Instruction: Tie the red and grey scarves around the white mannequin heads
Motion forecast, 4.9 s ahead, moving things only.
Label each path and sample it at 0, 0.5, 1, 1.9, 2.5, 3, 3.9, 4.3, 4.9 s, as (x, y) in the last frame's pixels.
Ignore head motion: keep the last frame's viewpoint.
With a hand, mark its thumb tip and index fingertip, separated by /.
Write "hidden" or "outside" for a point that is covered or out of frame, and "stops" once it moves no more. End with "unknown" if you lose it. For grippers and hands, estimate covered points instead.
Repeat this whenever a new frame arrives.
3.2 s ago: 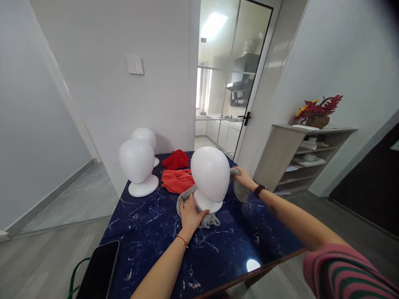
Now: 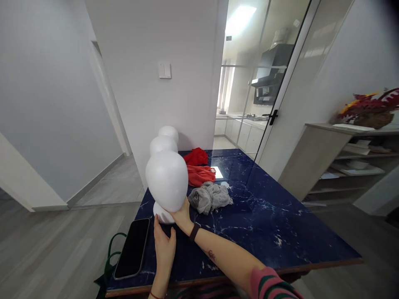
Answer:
left hand: (171, 225)/(156, 214) (173, 224)/(158, 212) (207, 211)/(212, 205) (208, 202)/(208, 191) (198, 200)/(203, 198) (201, 202)/(203, 206) stops
right hand: (164, 208)/(179, 192) (188, 211)/(192, 189) (218, 195)/(216, 185) (246, 185)/(242, 186) stops

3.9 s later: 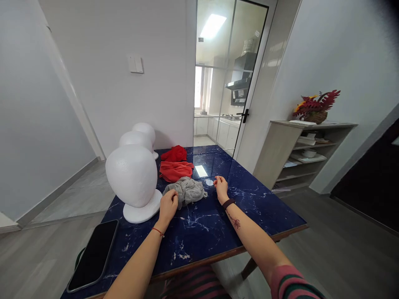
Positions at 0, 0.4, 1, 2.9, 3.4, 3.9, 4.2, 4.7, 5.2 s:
white mannequin head: (133, 180) (133, 180) (133, 180) (133, 180) (133, 180) (133, 180) (132, 179) (131, 180) (147, 177)
grey scarf: (187, 191) (187, 191) (187, 191) (187, 191) (187, 191) (187, 191) (187, 191) (186, 189) (211, 182)
left hand: (175, 196)/(177, 200) (173, 196)/(175, 200) (173, 196)/(175, 199) (173, 196)/(176, 200) (176, 198)/(179, 203) (139, 211)/(109, 205) (149, 204)/(121, 192) (151, 202)/(127, 193) (167, 197)/(157, 189)
right hand: (217, 176)/(215, 178) (216, 176)/(214, 178) (216, 176)/(214, 178) (215, 176)/(213, 179) (213, 176)/(211, 180) (207, 177)/(206, 181) (205, 178)/(203, 181) (169, 212)/(166, 192) (203, 185)/(203, 184)

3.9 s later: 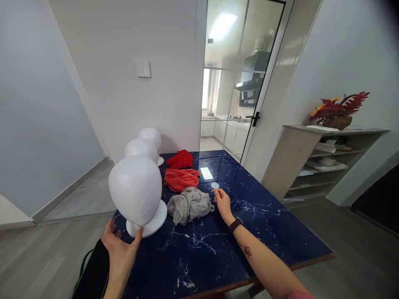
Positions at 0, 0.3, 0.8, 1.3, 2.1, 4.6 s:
white mannequin head: (137, 193) (136, 192) (135, 193) (151, 190) (183, 183) (187, 181)
grey scarf: (190, 204) (190, 204) (192, 202) (219, 194) (229, 189) (211, 230)
left hand: (142, 228)/(111, 220) (153, 220)/(124, 205) (155, 216)/(131, 205) (172, 213)/(161, 202) (189, 208)/(181, 198) (163, 244)/(172, 231)
right hand: (215, 189)/(213, 193) (213, 192)/(210, 194) (174, 229)/(171, 206) (210, 197)/(210, 196) (240, 163)/(230, 169) (300, 192)/(286, 188)

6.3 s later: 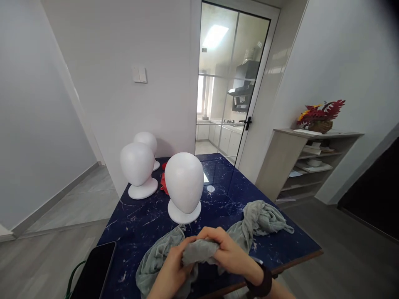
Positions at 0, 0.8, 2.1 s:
grey scarf: (203, 250) (188, 219) (201, 176)
left hand: (200, 260)/(201, 242) (136, 238)/(147, 240) (154, 206)/(155, 215)
right hand: (204, 249)/(198, 249) (230, 201)/(231, 206) (245, 148)/(243, 164)

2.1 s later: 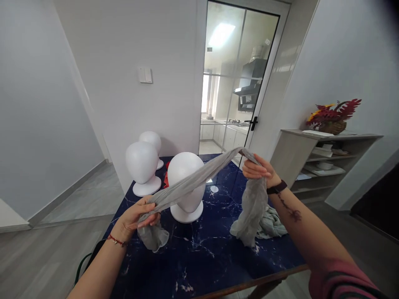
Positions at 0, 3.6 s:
grey scarf: (203, 176) (213, 233)
left hand: (156, 204)/(157, 213) (182, 216)/(187, 214)
right hand: (248, 149)/(246, 165) (220, 258)/(211, 254)

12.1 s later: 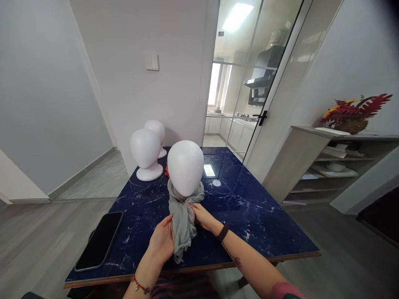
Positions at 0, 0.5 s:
right hand: (186, 203)/(183, 212) (183, 220)/(180, 211)

